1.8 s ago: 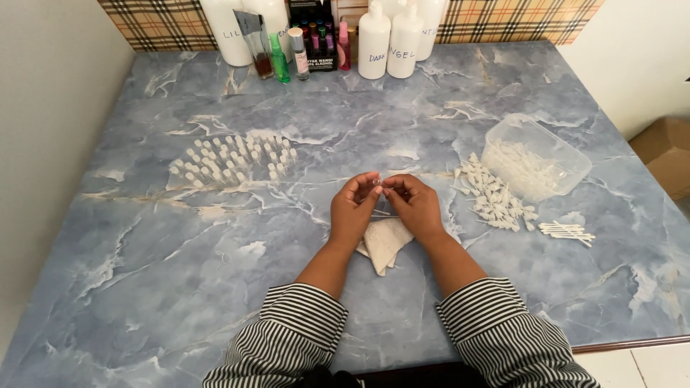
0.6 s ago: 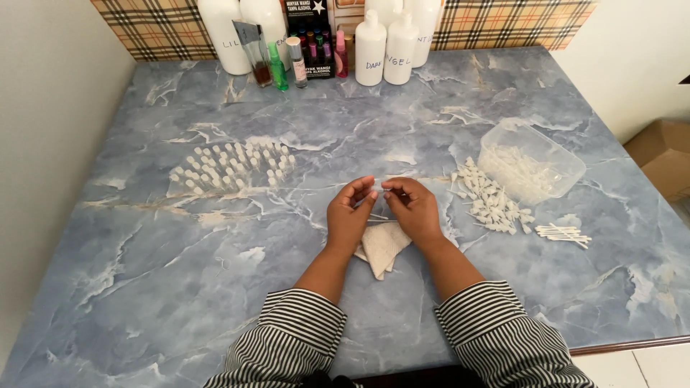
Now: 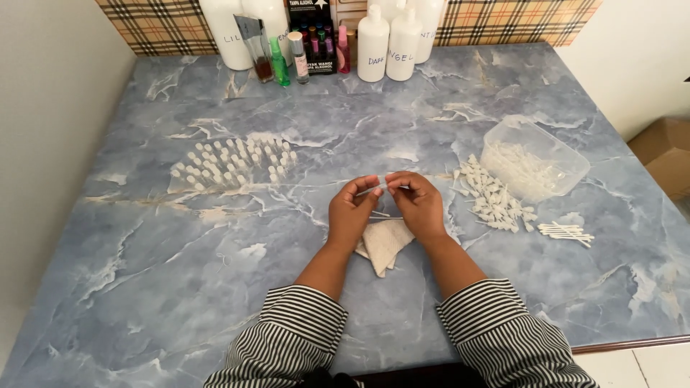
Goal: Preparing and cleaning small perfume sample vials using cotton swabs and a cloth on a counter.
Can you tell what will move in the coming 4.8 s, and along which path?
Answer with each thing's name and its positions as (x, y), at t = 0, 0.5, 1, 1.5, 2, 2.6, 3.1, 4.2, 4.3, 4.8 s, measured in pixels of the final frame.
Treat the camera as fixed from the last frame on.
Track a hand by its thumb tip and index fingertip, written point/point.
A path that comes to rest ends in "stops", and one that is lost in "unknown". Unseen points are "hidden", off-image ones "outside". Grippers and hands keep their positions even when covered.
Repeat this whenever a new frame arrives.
small clear sample vial: (371, 189) (369, 188) (370, 188) (371, 187) (371, 185) (378, 185) (378, 185) (384, 183) (378, 184) (371, 183)
left hand: (379, 190)/(375, 177) (379, 192)/(372, 176) (379, 193)/(373, 178) (380, 194)/(372, 177) (379, 191)/(372, 175) (380, 189)/(378, 180) (381, 193)/(375, 178) (385, 193)/(381, 177) (387, 195)/(381, 176) (371, 187)/(364, 164)

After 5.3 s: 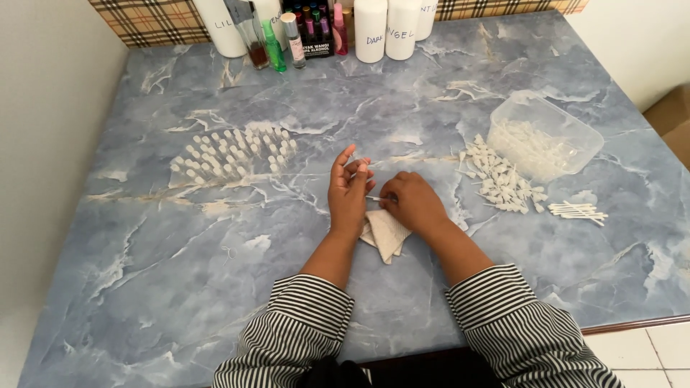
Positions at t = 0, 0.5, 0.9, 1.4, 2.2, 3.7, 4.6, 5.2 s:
small clear sample vial: (361, 166) (363, 168) (364, 169) (365, 170) (362, 170) (349, 165) (387, 173) (382, 168)
folded off-white cloth: (386, 234) (386, 234) (386, 234) (386, 234) (386, 234) (378, 233) (397, 199) (396, 192)
white cotton swab: hidden (394, 179) (402, 170) (393, 167) (397, 160) (370, 210) hidden hidden
left hand: (363, 167)/(352, 147) (365, 168)/(355, 149) (366, 169)/(357, 150) (370, 172)/(361, 151) (373, 168)/(369, 157) (360, 165)/(354, 153) (395, 187)/(389, 166) (389, 180)/(380, 160)
right hand: (383, 203)/(385, 196) (395, 179)/(397, 180) (400, 169)/(396, 158) (397, 168)/(391, 160) (403, 161)/(403, 163) (374, 240)/(385, 231) (404, 166)/(404, 157) (393, 168)/(387, 160)

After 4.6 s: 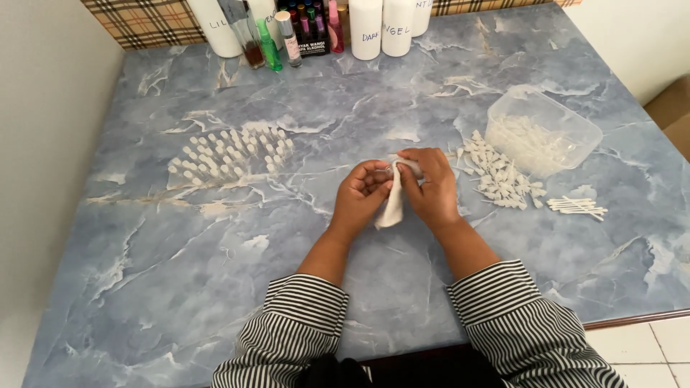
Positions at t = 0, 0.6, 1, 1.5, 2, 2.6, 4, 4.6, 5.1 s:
left hand: (392, 185)/(386, 163) (386, 177)/(376, 158) (378, 170)/(378, 159) (380, 171)/(376, 160) (383, 174)/(379, 163) (383, 172)/(380, 161) (383, 173)/(379, 162) (381, 174)/(376, 163) (375, 171)/(372, 162)
right hand: (401, 163)/(400, 153) (390, 165)/(384, 157) (391, 168)/(389, 158) (390, 169)/(389, 159) (388, 172)/(388, 161) (389, 173)/(389, 162) (380, 178)/(383, 161) stops

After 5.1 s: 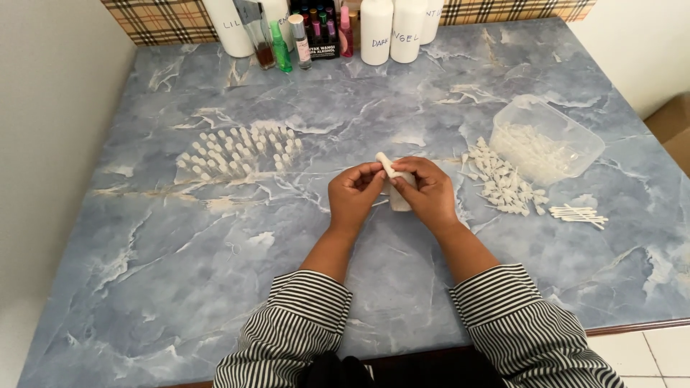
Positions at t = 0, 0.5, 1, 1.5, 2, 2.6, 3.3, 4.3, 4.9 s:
small clear sample vial: (383, 170) (380, 169) (387, 170) (387, 170) (388, 172) (394, 174) (355, 166) (362, 171) (375, 177)
folded off-white cloth: (399, 186) (399, 189) (400, 190) (399, 191) (402, 187) (403, 188) (404, 210) (386, 245) (386, 245)
white cotton swab: hidden hidden hidden hidden hidden hidden (371, 191) (397, 170) (391, 175)
left hand: (384, 174)/(381, 165) (381, 171)/(379, 161) (393, 177)/(384, 161) (390, 175)/(384, 164) (389, 176)/(386, 165) (397, 176)/(397, 167) (362, 162)/(356, 149) (374, 169)/(369, 156) (386, 180)/(387, 167)
right hand: (391, 179)/(395, 166) (392, 178)/(396, 167) (390, 173)/(395, 162) (389, 174)/(394, 161) (394, 175)/(400, 163) (397, 166)/(399, 158) (402, 188)/(400, 182) (408, 173)/(412, 176) (401, 174)/(404, 176)

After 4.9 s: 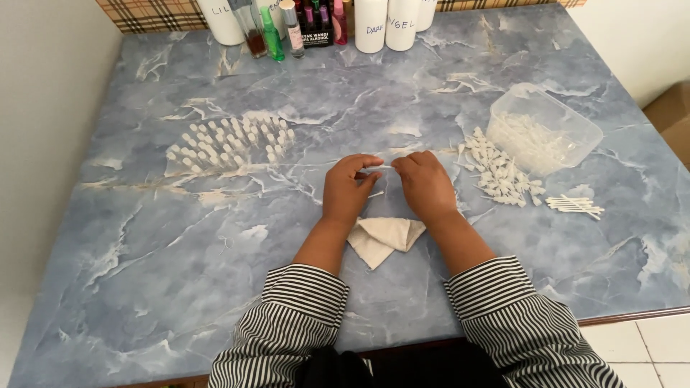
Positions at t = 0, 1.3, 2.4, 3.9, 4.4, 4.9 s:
small clear sample vial: (370, 169) (371, 171) (372, 172) (354, 166) (367, 167) (368, 172)
white cotton swab: (386, 167) (387, 170) (389, 174) (394, 163) (379, 191) (379, 191)
left hand: (381, 172)/(382, 159) (379, 175)/(382, 165) (379, 177)/(383, 169) (368, 167)/(365, 150) (380, 172)/(375, 159) (375, 176)/(379, 159)
right hand: (396, 166)/(400, 168) (397, 170)/(397, 172) (400, 177)/(400, 178) (404, 171)/(406, 169) (385, 190)/(382, 176) (385, 191)/(381, 169)

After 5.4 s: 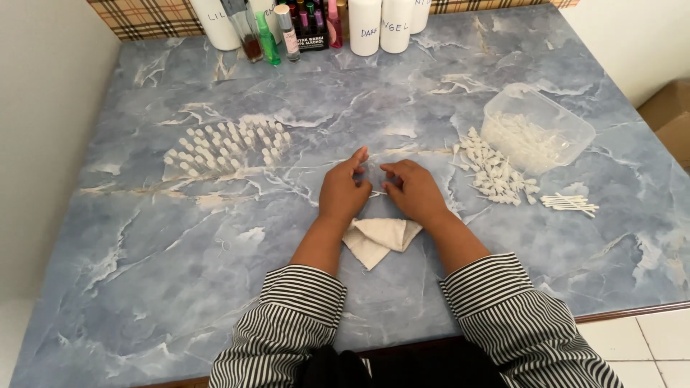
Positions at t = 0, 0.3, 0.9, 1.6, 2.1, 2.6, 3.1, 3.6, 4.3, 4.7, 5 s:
small clear sample vial: (360, 175) hidden hidden hidden (447, 133) (364, 175) (358, 185) (363, 184) (355, 183) stops
small white vial cap: hidden hidden hidden hidden (457, 136) (372, 174) (366, 184) stops
left hand: (363, 183)/(363, 146) (352, 178)/(347, 140) (449, 157)/(458, 137) (457, 151)/(464, 146) (449, 136)/(452, 119) (367, 174)/(369, 167) (360, 184)/(362, 178) (364, 187)/(363, 178) (357, 187)/(357, 175) (357, 184)/(354, 171) (361, 188)/(359, 173)
right hand: (386, 186)/(380, 168) (416, 165)/(413, 157) (466, 150)/(462, 145) (467, 152)/(464, 148) (457, 132)/(453, 127) (371, 178)/(369, 170) (365, 189)/(363, 179) (369, 186)/(367, 179) stops

